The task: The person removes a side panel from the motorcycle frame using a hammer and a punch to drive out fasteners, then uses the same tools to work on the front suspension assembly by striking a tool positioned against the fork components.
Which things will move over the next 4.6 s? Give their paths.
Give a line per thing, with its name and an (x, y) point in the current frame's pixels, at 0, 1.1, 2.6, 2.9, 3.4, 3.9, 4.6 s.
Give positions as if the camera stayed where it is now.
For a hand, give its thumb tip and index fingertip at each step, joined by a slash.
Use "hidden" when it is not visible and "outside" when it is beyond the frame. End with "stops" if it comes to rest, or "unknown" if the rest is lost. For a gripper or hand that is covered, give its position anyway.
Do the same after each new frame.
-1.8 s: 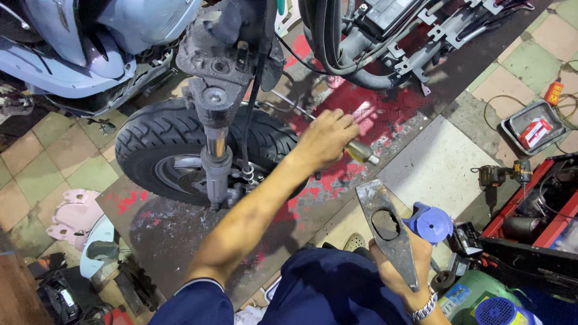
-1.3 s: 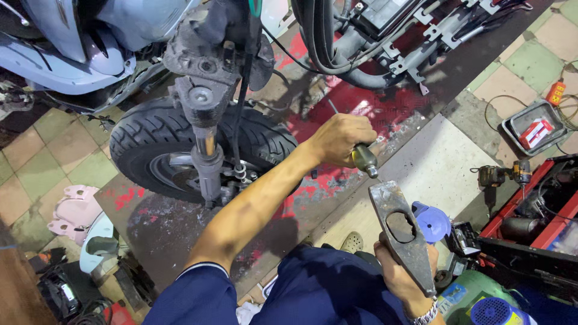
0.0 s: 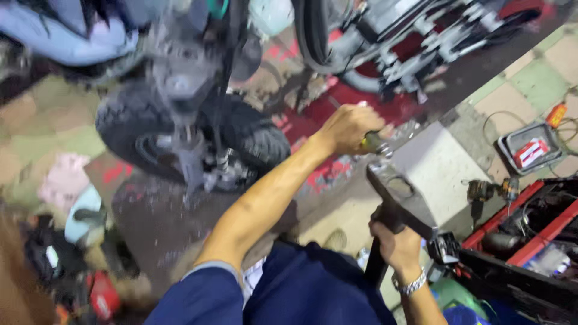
large steel hammer with wooden handle: (394, 209) (397, 236) (383, 217) (401, 263) (389, 242) (397, 224) (440, 200)
long striking screwdriver (punch): (368, 140) (303, 134) (332, 133) (338, 135) (315, 148) (346, 193) (405, 198)
left hand: (385, 133)/(370, 134) (313, 133)/(307, 119) (335, 120)/(330, 114) (341, 120)/(336, 117) (327, 154)/(326, 149) (367, 189)/(355, 198) (330, 73)/(331, 75)
right hand: (374, 228)/(374, 224) (368, 245)/(373, 235) (356, 235)/(359, 228) (354, 262)/(356, 255) (355, 252)/(358, 243) (368, 221)/(371, 222) (424, 220)/(434, 226)

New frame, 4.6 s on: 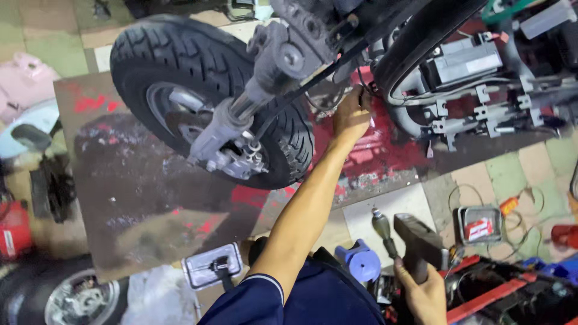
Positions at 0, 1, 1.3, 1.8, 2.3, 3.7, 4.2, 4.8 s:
large steel hammer with wooden handle: (418, 250) (345, 212) (242, 228) (116, 226) (82, 220) (111, 105) (139, 98) (171, 90)
long striking screwdriver (punch): (387, 237) (321, 233) (203, 285) outside outside outside (146, 70) outside
scooter front wheel and fork assembly: (212, 108) (212, 108) (212, 108) (212, 108) (212, 108) (212, 108) (226, 135) (239, 150)
left hand: (366, 92)/(364, 95) (327, 255)/(326, 241) (189, 277)/(199, 277) outside outside outside (130, 67)/(181, 69) (222, 6)/(228, 7)
right hand: (398, 263)/(403, 271) (345, 235)/(353, 235) (249, 249)/(259, 237) (126, 244)/(144, 236) (83, 244)/(106, 233) (82, 95)/(100, 110) (108, 89)/(122, 109) (155, 66)/(160, 88)

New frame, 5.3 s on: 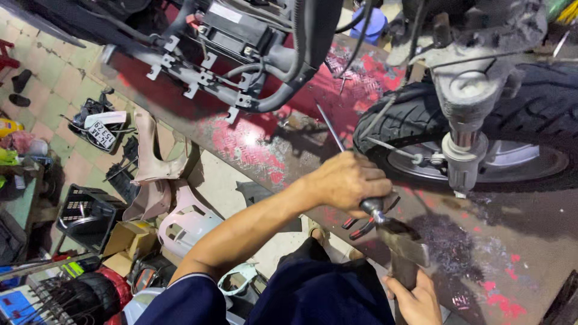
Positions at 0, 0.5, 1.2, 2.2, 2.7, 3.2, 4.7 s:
large steel hammer with wooden handle: (404, 251) (411, 260) (451, 268) (419, 244) (418, 237) (419, 254) (420, 254)
long striking screwdriver (punch): (354, 172) (351, 146) (360, 145) (362, 141) (359, 142) stops
left hand: (375, 211)/(383, 191) (369, 187)/(377, 171) (379, 184)/(395, 165) (384, 173)/(393, 163) (376, 175)/(389, 165) (374, 178)/(382, 168) (376, 178)/(387, 167)
right hand: (387, 279)/(390, 280) (397, 287)/(400, 286) (415, 270)/(428, 253) (381, 243)/(389, 237) (383, 241)/(387, 243) (381, 253)/(387, 247) (380, 255)/(386, 249)

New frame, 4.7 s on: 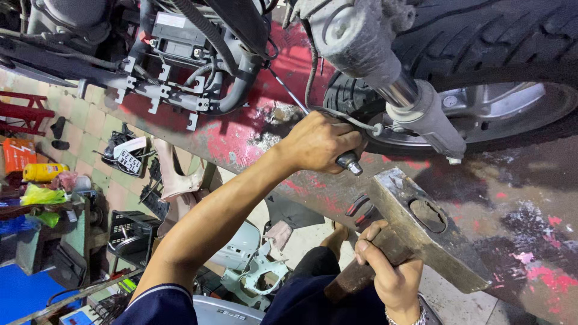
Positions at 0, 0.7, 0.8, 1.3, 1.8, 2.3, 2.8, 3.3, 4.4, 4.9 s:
large steel hammer with wooden handle: (408, 237) (418, 228) (402, 202) (400, 226) (387, 234) (382, 237) (377, 237) (342, 260) (346, 264) (329, 263)
long striking screwdriver (punch): (320, 128) (320, 124) (321, 125) (310, 138) (305, 137) (298, 137) (297, 138) (292, 140) (285, 154) (284, 150)
left hand: (348, 159)/(356, 145) (351, 155)/(359, 138) (350, 155)/(359, 135) (336, 176)/(337, 162) (331, 176)/(332, 158) (324, 172)/(324, 157) (325, 172)/(320, 160) (318, 175)/(307, 169) (299, 187)/(301, 182) (303, 186)/(303, 180)
right hand: (364, 243)/(369, 237) (369, 230)/(372, 228) (365, 218)/(367, 220) (358, 232)/(364, 224) (346, 241)/(352, 231) (341, 244)/(346, 233) (337, 244)/(341, 235) (316, 245)/(320, 236) (313, 253)/(319, 256) (291, 258)/(301, 249)

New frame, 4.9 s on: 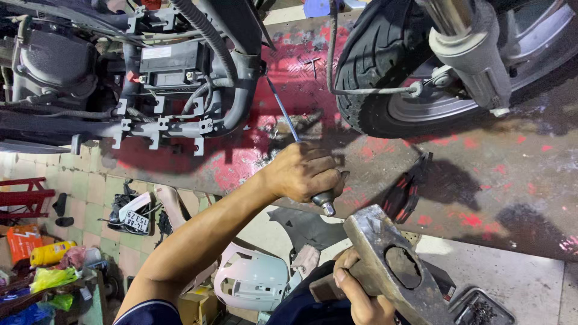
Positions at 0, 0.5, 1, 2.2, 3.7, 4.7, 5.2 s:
large steel hammer with wooden handle: (388, 269) (381, 254) (390, 241) (422, 239) (410, 244) (398, 253) (391, 254)
long striking screwdriver (punch): (303, 152) (314, 146) (322, 141) (316, 139) (317, 147) (311, 144) (308, 145)
left hand: (333, 186)/(332, 178) (342, 185)/(346, 171) (352, 173)/(360, 159) (337, 177)/(343, 163) (347, 178)/(344, 169) (348, 165)/(336, 161) (353, 156)/(334, 160)
right hand: (341, 274)/(349, 260) (340, 265)/(345, 253) (354, 253)/(360, 244) (377, 250)/(378, 244) (366, 256)/(370, 244) (354, 267)/(357, 252) (350, 269)/(353, 252)

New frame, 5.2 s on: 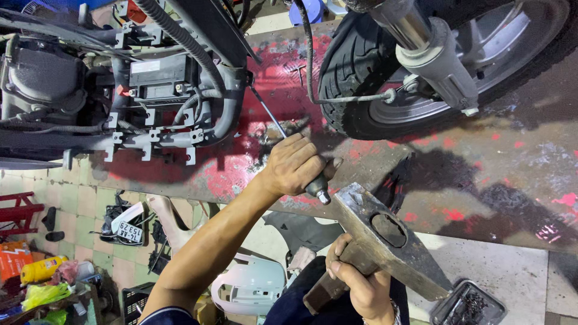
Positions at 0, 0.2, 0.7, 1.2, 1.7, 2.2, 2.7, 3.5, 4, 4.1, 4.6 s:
large steel hammer with wooden handle: (376, 250) (375, 261) (334, 209) (365, 250) (354, 257) (354, 264) (348, 264) (363, 271) (386, 255) (383, 243) (392, 253)
long striking screwdriver (punch): (293, 150) (292, 149) (270, 139) (280, 156) (278, 151) (278, 154) (278, 154) (292, 154) (280, 165) (286, 175) (235, 174)
left hand: (335, 159)/(317, 163) (339, 160)/(319, 159) (290, 139)/(280, 136) (322, 174)/(304, 174) (317, 168)/(301, 170) (318, 172)/(301, 173) (317, 175)/(302, 173) (327, 173)/(312, 173) (299, 173)/(296, 166) (305, 162)/(295, 165) (257, 198)/(242, 198)
right hand: (338, 266)/(340, 250) (334, 270)/(334, 254) (324, 242)/(322, 238) (326, 262)/(329, 245) (323, 260)/(324, 252) (321, 279)/(318, 272) (322, 276)/(315, 257) (345, 269)/(346, 259) (347, 256)/(346, 244) (347, 256)/(346, 248) (358, 267)/(358, 255)

